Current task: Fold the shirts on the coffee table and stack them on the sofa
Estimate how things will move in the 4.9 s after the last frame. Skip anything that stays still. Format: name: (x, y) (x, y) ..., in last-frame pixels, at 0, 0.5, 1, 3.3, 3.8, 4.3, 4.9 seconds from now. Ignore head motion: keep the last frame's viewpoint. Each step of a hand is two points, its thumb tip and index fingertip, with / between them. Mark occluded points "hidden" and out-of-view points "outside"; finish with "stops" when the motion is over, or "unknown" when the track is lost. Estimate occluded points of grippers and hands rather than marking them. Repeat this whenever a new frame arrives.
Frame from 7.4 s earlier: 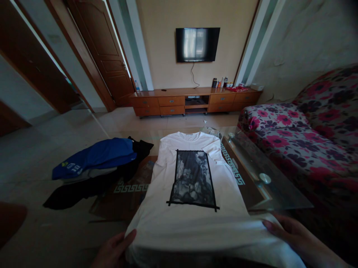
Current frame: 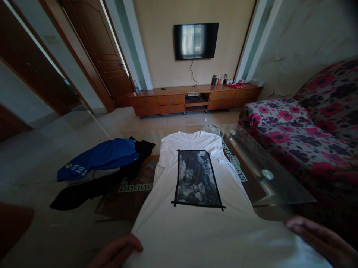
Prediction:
white T-shirt with dark picture print: (197, 192) (198, 197) (199, 170) hidden hidden (193, 182) (193, 181)
right hand: (293, 226)/(289, 224) (298, 212)/(287, 207) (266, 161)/(259, 151) unknown

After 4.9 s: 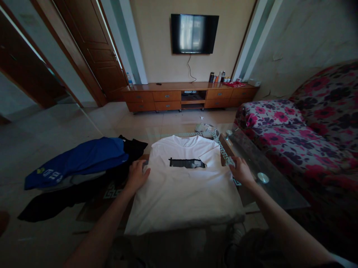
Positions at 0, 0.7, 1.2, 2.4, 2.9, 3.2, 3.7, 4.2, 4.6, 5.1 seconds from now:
white T-shirt with dark picture print: (187, 186) (188, 175) (189, 175) (190, 175) (189, 176) (189, 178) stops
left hand: (150, 169)/(147, 163) (160, 180)/(159, 169) (145, 182)/(143, 188) (148, 207)/(140, 204) (139, 212)/(135, 207) (146, 185)/(146, 186) (164, 178)/(165, 168) (159, 172)/(157, 162) (162, 177)/(160, 166) (163, 173)/(160, 161)
right hand: (229, 165)/(229, 160) (216, 170)/(219, 160) (227, 174)/(232, 168) (243, 199)/(250, 200) (238, 199)/(250, 203) (231, 175)/(232, 175) (209, 173)/(210, 161) (211, 167)/(213, 157) (208, 165)/(211, 156) (200, 164)/(203, 154)

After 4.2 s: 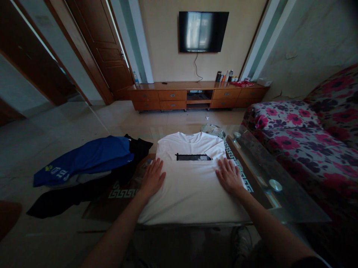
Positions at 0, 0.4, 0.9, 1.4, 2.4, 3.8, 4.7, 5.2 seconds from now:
white T-shirt with dark picture print: (194, 180) (193, 182) (192, 183) (193, 182) (194, 185) (194, 187) (194, 182) (197, 195)
left hand: (164, 173)/(162, 163) (167, 179)/(165, 167) (168, 174)/(165, 162) (166, 175)/(163, 163) (163, 184)/(161, 171) (157, 151)/(156, 147) (165, 139)/(165, 139) (153, 193)/(158, 191)
right hand: (218, 170)/(220, 160) (216, 169)/(218, 159) (206, 167)/(209, 157) (219, 166)/(224, 158) (224, 175)/(225, 164) (221, 148)/(223, 145) (213, 136)/(214, 137) (245, 193)/(244, 192)

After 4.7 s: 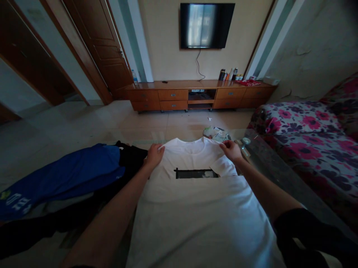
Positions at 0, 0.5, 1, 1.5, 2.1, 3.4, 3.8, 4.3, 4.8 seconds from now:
white T-shirt with dark picture print: (198, 203) (204, 231) (203, 230) (204, 231) (203, 231) (203, 226) (202, 221) (202, 226) (202, 221)
left hand: (164, 148)/(164, 148) (146, 229)/(152, 224) (167, 239)/(170, 225) (163, 256)/(171, 253) outside/(169, 263) (142, 233)/(132, 244) (143, 231)/(135, 240) (172, 197)/(171, 193) (187, 196)/(182, 178)
right hand: (220, 144)/(222, 146) (269, 229)/(267, 226) (234, 262)/(226, 246) (255, 257)/(245, 255) (258, 256)/(252, 257) (261, 218)/(271, 230) (261, 219)/(267, 228) (218, 187)/(219, 178) (189, 190)/(194, 174)

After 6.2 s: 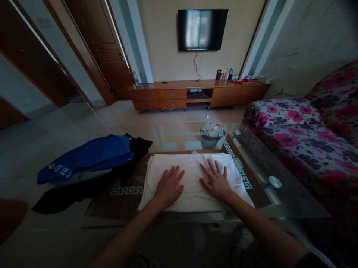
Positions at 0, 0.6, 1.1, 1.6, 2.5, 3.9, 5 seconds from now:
white T-shirt with dark picture print: (194, 182) (192, 182) (192, 182) (193, 181) (206, 176) (198, 177) (205, 178)
left hand: (180, 184)/(183, 170) (164, 179)/(161, 167) (156, 179)/(147, 170) (156, 177)/(155, 172) (212, 205)/(218, 205) (210, 202)/(210, 198) (216, 195)/(218, 189)
right hand: (203, 177)/(203, 163) (217, 175)/(222, 162) (220, 173)/(226, 161) (202, 168)/(201, 162) (192, 168)/(189, 165) (211, 165)/(208, 159) unknown

